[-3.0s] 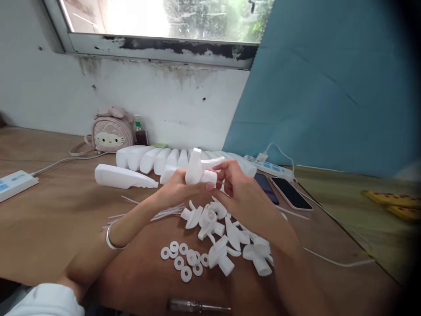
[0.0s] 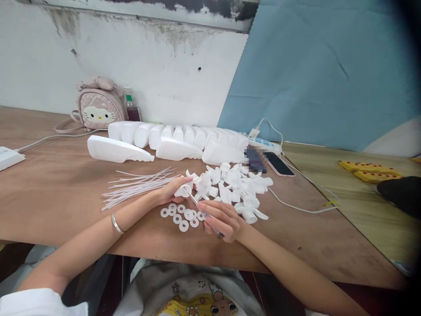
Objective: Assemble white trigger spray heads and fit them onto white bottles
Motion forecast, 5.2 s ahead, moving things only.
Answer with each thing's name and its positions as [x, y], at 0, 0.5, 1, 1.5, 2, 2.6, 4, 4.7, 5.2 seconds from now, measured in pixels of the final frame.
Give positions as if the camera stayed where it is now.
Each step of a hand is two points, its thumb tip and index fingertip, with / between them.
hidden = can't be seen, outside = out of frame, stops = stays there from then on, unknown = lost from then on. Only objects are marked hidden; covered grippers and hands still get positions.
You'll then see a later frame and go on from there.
clear-handled screwdriver: [207, 217] [205, 211] [208, 215] [214, 193] [215, 189] [218, 190] [212, 191] [210, 199] [215, 205]
left hand: [194, 178]/[195, 191] [191, 175]/[194, 185] [194, 178]/[193, 187] [192, 177]/[187, 188] [192, 178]/[191, 189] [195, 184]/[191, 191] [196, 190]/[194, 194] stops
right hand: [208, 223]/[209, 225] [203, 215]/[205, 216] [205, 213]/[206, 215] [215, 200]/[217, 196] [223, 193]/[222, 189] [226, 192]/[225, 189] [221, 187]/[220, 187] [216, 198]/[216, 196] [217, 207]/[220, 205]

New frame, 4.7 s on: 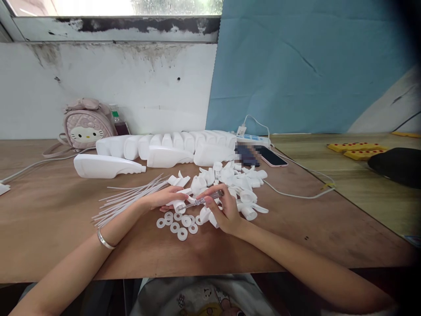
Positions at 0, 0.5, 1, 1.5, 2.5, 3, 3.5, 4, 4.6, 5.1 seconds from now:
white trigger spray head: [178, 203] [180, 202] [180, 202] [180, 202] [179, 202] [188, 198] [188, 186] [183, 178] [191, 195] [210, 177]
clear-handled screwdriver: [203, 200] [207, 205] [208, 207] [204, 208] [204, 251] [187, 240] [187, 250] [186, 243] [182, 252] [182, 252]
left hand: [189, 197]/[187, 202] [189, 195]/[187, 201] [190, 196]/[189, 202] [189, 197]/[187, 201] [184, 193]/[190, 197] [190, 203]/[191, 199] [183, 182]/[181, 193] [176, 173]/[178, 185] [186, 182]/[188, 202] [179, 177]/[186, 188]
right hand: [207, 198]/[207, 196] [210, 207]/[211, 203] [209, 208]/[211, 206] [206, 210]/[207, 207] [188, 256]/[189, 246] [185, 246]/[185, 245] [185, 256]/[187, 254] [185, 244]/[184, 242] [200, 197]/[192, 191] [210, 181]/[214, 175]

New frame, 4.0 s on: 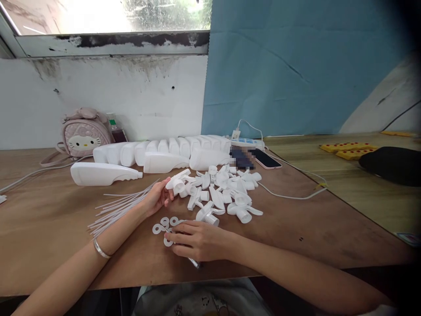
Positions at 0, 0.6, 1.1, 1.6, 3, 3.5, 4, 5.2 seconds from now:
white trigger spray head: [178, 183] [186, 200] [205, 181] [201, 183] hidden hidden hidden hidden
clear-handled screwdriver: [182, 248] [177, 257] [177, 257] [177, 257] [242, 242] [275, 215] stops
white trigger spray head: [208, 214] [208, 214] [208, 214] [208, 214] [208, 214] [208, 214] [196, 224] [191, 222]
left hand: [171, 178]/[173, 190] [180, 187]/[183, 207] [174, 182]/[181, 192] [176, 185]/[177, 187] [185, 207]/[189, 201] [180, 200]/[184, 195] [177, 229]/[185, 219] [190, 221]/[177, 219]
right hand: [180, 249]/[179, 247] [194, 201]/[186, 195] [205, 185]/[208, 179] [218, 190]/[208, 188] [261, 227]/[258, 221] [263, 193]/[263, 189] [214, 236]/[205, 223] [187, 229]/[190, 216]

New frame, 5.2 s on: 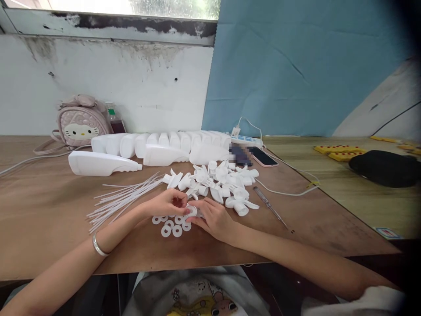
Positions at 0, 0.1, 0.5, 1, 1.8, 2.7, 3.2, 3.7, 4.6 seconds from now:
left hand: [191, 212]/[179, 210] [191, 210]/[180, 208] [192, 217]/[189, 203] [189, 217]/[188, 212] [191, 217]/[188, 215] [190, 215]/[191, 213] [190, 216]/[188, 211] [188, 212]/[192, 209] [130, 199]/[125, 203]
right hand: [188, 219]/[191, 207] [189, 218]/[191, 205] [193, 218]/[195, 212] [197, 212]/[193, 215] [197, 215]/[195, 213] [197, 213]/[195, 214] [196, 214]/[196, 207] [194, 215]/[195, 206] [194, 218]/[193, 207]

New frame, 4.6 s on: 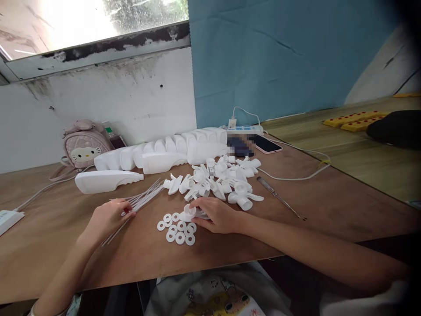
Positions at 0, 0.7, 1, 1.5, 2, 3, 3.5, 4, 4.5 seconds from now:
white trigger spray head: [191, 212] [192, 212] [192, 213] [192, 213] [192, 213] [194, 214] [194, 214] [193, 213] [192, 204]
thin white dip tube: [127, 209] [173, 164] [160, 162] [160, 165] [152, 173] [161, 168] [158, 176] [158, 173] [135, 175]
left hand: [133, 211]/[130, 215] [177, 184]/[176, 182] [172, 181]/[169, 179] [175, 185]/[173, 183] [186, 202]/[182, 199] [192, 207]/[188, 199] [191, 209]/[187, 202] [191, 210]/[188, 206] [179, 196]/[173, 194]
right hand: [194, 221]/[192, 210] [195, 221]/[191, 207] [195, 220]/[191, 207] [194, 220]/[192, 207] [194, 221]/[191, 206] [194, 221]/[192, 206] [193, 221]/[191, 206] [193, 219]/[191, 204] [196, 209]/[197, 197]

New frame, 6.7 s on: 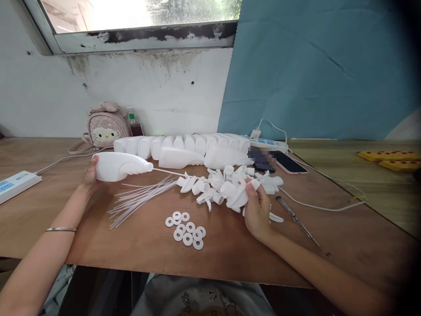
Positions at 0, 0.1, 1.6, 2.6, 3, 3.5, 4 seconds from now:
white trigger spray head: [236, 195] [236, 194] [240, 198] [244, 196] [244, 197] [247, 194] [247, 193]
white plastic bottle: [120, 166] [125, 166] [182, 174] [185, 174] [183, 173] [186, 169] [186, 167]
left hand: [101, 155]/[111, 155] [105, 155]/[115, 156] [156, 161]/[157, 161] [162, 167]/[161, 160] [159, 166]/[154, 163] [161, 171]/[154, 160] [162, 172]/[151, 165]
right hand: [249, 184]/[241, 182] [248, 183]/[240, 182] [224, 203]/[237, 190] [229, 197]/[243, 189] [228, 199]/[241, 189] [232, 194]/[244, 186] [234, 190]/[243, 185]

